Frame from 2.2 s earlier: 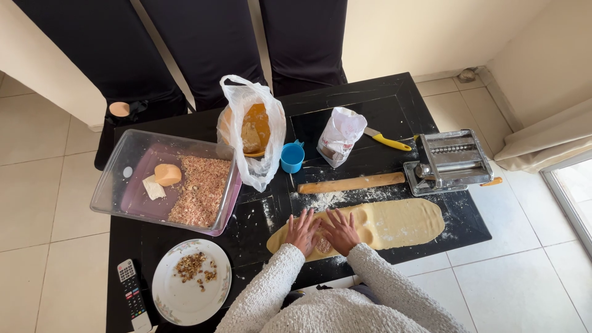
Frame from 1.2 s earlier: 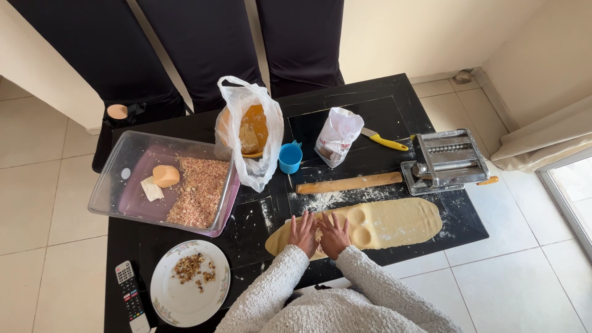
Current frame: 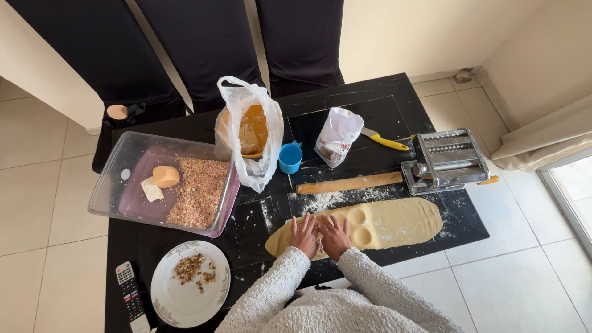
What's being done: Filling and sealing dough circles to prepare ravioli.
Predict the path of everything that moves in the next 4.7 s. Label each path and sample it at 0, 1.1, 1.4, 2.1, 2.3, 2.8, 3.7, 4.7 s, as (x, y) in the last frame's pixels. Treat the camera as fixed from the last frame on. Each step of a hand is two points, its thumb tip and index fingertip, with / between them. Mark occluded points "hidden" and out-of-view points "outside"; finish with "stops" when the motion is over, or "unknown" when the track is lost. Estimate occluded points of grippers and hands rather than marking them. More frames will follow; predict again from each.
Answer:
left hand: (318, 238)/(316, 225) (315, 244)/(311, 237) (316, 242)/(318, 228) (315, 241)/(317, 230) (316, 240)/(316, 229) (313, 241)/(316, 229) (311, 235)/(311, 229) (313, 237)/(313, 221)

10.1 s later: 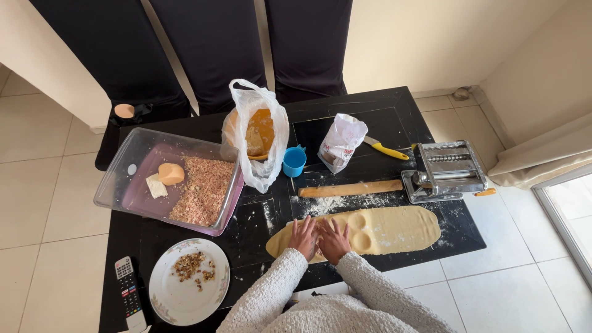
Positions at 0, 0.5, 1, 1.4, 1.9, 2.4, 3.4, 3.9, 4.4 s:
left hand: (318, 244)/(317, 230) (316, 244)/(317, 232) (314, 243)/(317, 234) (313, 242)/(317, 230) (314, 238)/(318, 226) (311, 235)/(310, 229) (318, 236)/(312, 220) stops

